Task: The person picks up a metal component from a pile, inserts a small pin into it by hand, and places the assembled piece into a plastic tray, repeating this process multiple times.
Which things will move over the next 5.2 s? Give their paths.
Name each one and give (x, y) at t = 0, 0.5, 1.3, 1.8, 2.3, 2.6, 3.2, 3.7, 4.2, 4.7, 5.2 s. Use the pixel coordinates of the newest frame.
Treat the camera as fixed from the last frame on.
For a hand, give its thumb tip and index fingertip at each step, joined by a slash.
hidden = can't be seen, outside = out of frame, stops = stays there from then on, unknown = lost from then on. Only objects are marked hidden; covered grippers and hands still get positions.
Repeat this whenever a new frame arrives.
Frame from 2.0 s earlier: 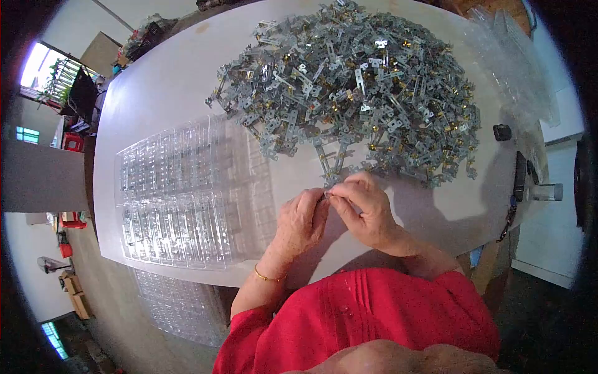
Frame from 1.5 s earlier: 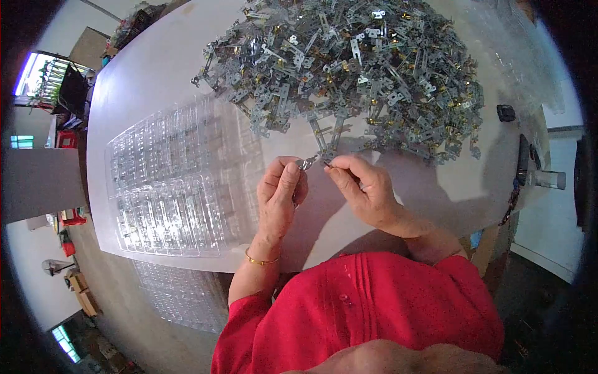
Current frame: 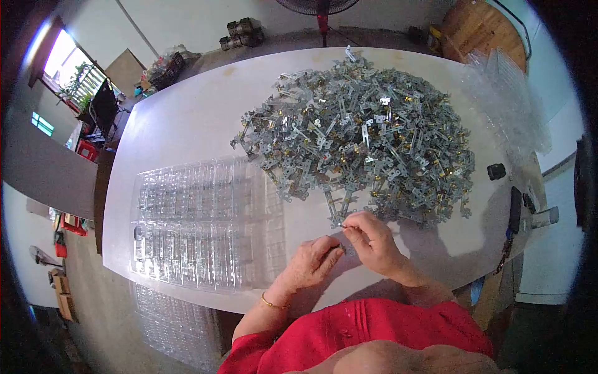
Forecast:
slotted metal bracket: (340, 249) (328, 245) (321, 230) (321, 239) (322, 232) (321, 231) (328, 233) (331, 240) (326, 236) (322, 233) (331, 237)
thin metal pin tool: (340, 225) (333, 242) (338, 228) (337, 230) (335, 232) (335, 232) (334, 232) (349, 220) (336, 228) stops
left hand: (339, 252)/(336, 247) (321, 235)/(330, 243) (311, 238)/(321, 223) (319, 231)/(326, 238) (322, 232)/(325, 238) (321, 231)/(320, 238) (328, 238)/(323, 237) (333, 242)/(329, 244) unknown
right hand: (347, 231)/(349, 227) (339, 251)/(338, 245) (344, 235)/(342, 233) (344, 236)/(345, 231) (343, 239)/(344, 236) (343, 239)/(345, 236) (343, 238)/(344, 227) (353, 226)/(355, 221) (342, 234)/(344, 231) (343, 235)/(344, 232) (347, 233)/(342, 229)

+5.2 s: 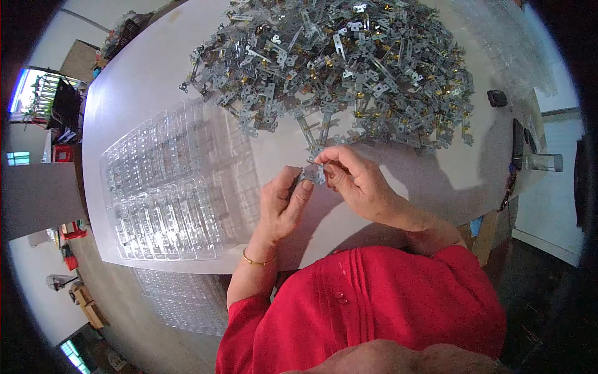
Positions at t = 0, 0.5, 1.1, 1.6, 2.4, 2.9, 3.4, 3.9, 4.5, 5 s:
slotted metal bracket: (309, 176) (317, 186) (313, 175) (306, 164) (305, 171) (305, 171) (319, 175) (316, 164) (163, 228) (118, 240)
thin metal pin tool: (316, 162) (318, 170) (325, 156) (316, 165) (314, 170) (315, 170) (327, 160) (330, 149) (277, 249) (272, 255)
left hand: (308, 181)/(305, 181) (323, 189)/(314, 187) (316, 186)/(314, 170) (310, 176)/(302, 162) (315, 178)/(304, 158) (314, 177)/(304, 160) (320, 192)/(317, 177) (312, 181)/(302, 171) (169, 230)/(159, 228) (125, 242)/(124, 244)
right hand: (329, 168)/(322, 163) (325, 171)/(323, 160) (333, 161)/(330, 155) (328, 170)/(327, 161) (328, 174)/(325, 165) (326, 177)/(324, 169) (335, 163)/(328, 155) (341, 155)/(332, 148) (289, 248)/(282, 245) (281, 253)/(276, 250)

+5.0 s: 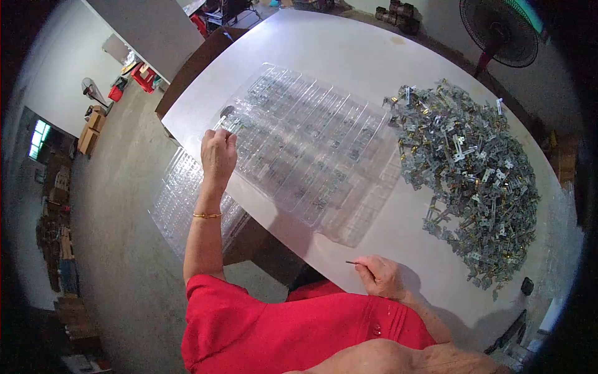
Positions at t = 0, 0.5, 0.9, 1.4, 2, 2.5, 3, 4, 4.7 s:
slotted metal bracket: (433, 206) (433, 206) (433, 206) (433, 206) (433, 206) (436, 209) (426, 213) (383, 207) (394, 200)
thin metal pin tool: (351, 263) (352, 263) (352, 262) (354, 266) hidden hidden hidden (357, 272) (410, 233)
left hand: (232, 136)/(228, 136) (241, 136)/(236, 136) (242, 137)/(238, 137) (317, 176)/(316, 167) (429, 241)/(439, 227) (436, 235)/(442, 228) (420, 227)/(429, 225) (374, 211)/(372, 207) (399, 207)/(398, 197)
right hand: (359, 267)/(359, 262) (360, 267)/(360, 262) (360, 268)/(361, 262) (363, 275)/(363, 267) (362, 281)/(362, 276) (360, 279)/(365, 278) (360, 278)/(364, 277) (363, 281)/(365, 277) (414, 240)/(413, 237)

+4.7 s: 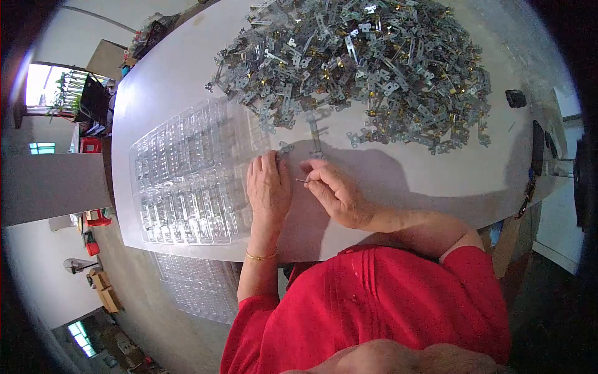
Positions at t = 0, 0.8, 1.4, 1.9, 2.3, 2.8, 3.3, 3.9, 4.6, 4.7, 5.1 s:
slotted metal bracket: (282, 154) (309, 169) (314, 166) (315, 182) (299, 166) (305, 167) (327, 179) (314, 175) (298, 168) (293, 171) (301, 171)
thin metal pin tool: (302, 180) (318, 159) (316, 160) (319, 163) (318, 158) (318, 160) (317, 164) (315, 174) (320, 160) (320, 162) (315, 169)
left hand: (282, 163)/(274, 155) (301, 159)/(308, 162) (309, 167)/(305, 165) (321, 178)/(318, 170) (289, 160)/(296, 163) (299, 167)/(303, 168) (320, 181)/(317, 178) (306, 170)/(310, 172) (293, 176)/(304, 154) (287, 169)/(303, 160) (296, 165)/(310, 168)
right hand: (312, 184)/(311, 181) (326, 166)/(325, 163) (326, 168)/(324, 159) (328, 165)/(326, 158) (327, 164)/(326, 157) (326, 166)/(326, 159) (329, 168)/(325, 170) (325, 184)/(323, 179) (329, 168)/(325, 165) (327, 168)/(326, 164) (324, 176)/(324, 172)

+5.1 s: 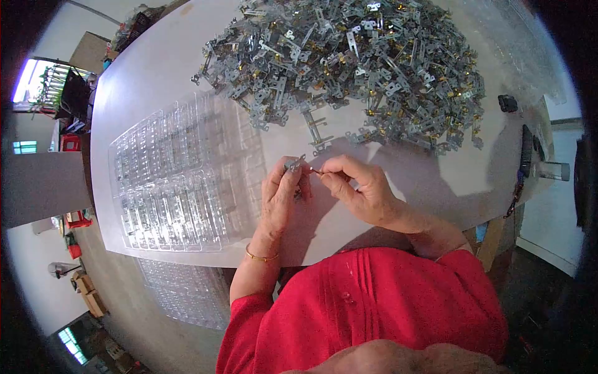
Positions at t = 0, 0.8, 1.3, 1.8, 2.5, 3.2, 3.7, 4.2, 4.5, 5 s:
slotted metal bracket: (296, 172) (308, 171) (310, 176) (301, 168) (312, 174) (319, 175) (315, 178) (318, 164) (311, 162) (309, 175)
thin metal pin tool: (316, 171) (314, 173) (316, 175) (320, 163) (325, 166) (331, 153) (323, 160) (339, 144) (321, 165) (324, 159)
left hand: (294, 166)/(308, 170) (304, 178)/(300, 167) (314, 180)/(308, 172) (298, 168)/(304, 179) (306, 179)/(304, 174) (312, 182)/(309, 177) (321, 184)/(314, 170) (321, 182)/(319, 169) (317, 178)/(309, 165) (322, 179)/(310, 163)
right hand: (326, 179)/(326, 175) (328, 180)/(328, 170) (327, 178)/(326, 171) (330, 172)/(329, 167) (331, 171)/(330, 164) (335, 164)/(334, 157) (332, 166)/(330, 162) (344, 150)/(344, 144) (334, 170)/(335, 166) (336, 169)/(337, 162)

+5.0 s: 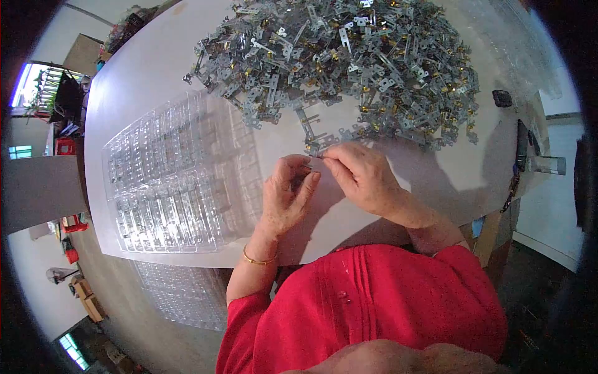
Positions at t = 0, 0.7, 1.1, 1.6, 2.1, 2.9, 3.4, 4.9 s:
slotted metal bracket: (303, 172) (312, 160) (322, 163) (294, 180) (105, 194) (117, 168) hidden hidden
slotted metal bracket: (305, 122) (305, 122) (305, 122) (305, 122) (305, 122) (305, 122) (305, 122) (300, 145)
thin metal pin tool: (318, 156) (323, 147) (330, 147) (330, 151) (285, 217) (282, 211) (282, 211) (342, 119)
left hand: (316, 176)/(303, 161) (310, 176)/(310, 165) (317, 183)/(315, 169) (294, 196)/(284, 191) (107, 200)/(109, 203) (121, 166)/(119, 173) (120, 166)/(117, 172) (271, 140)/(285, 136)
right hand: (330, 165)/(330, 158) (334, 154)/(331, 147) (338, 150)/(332, 147) (335, 158)/(327, 149) (298, 215)/(293, 212) (294, 211)/(290, 206) (296, 211)/(293, 207) (351, 131)/(346, 123)

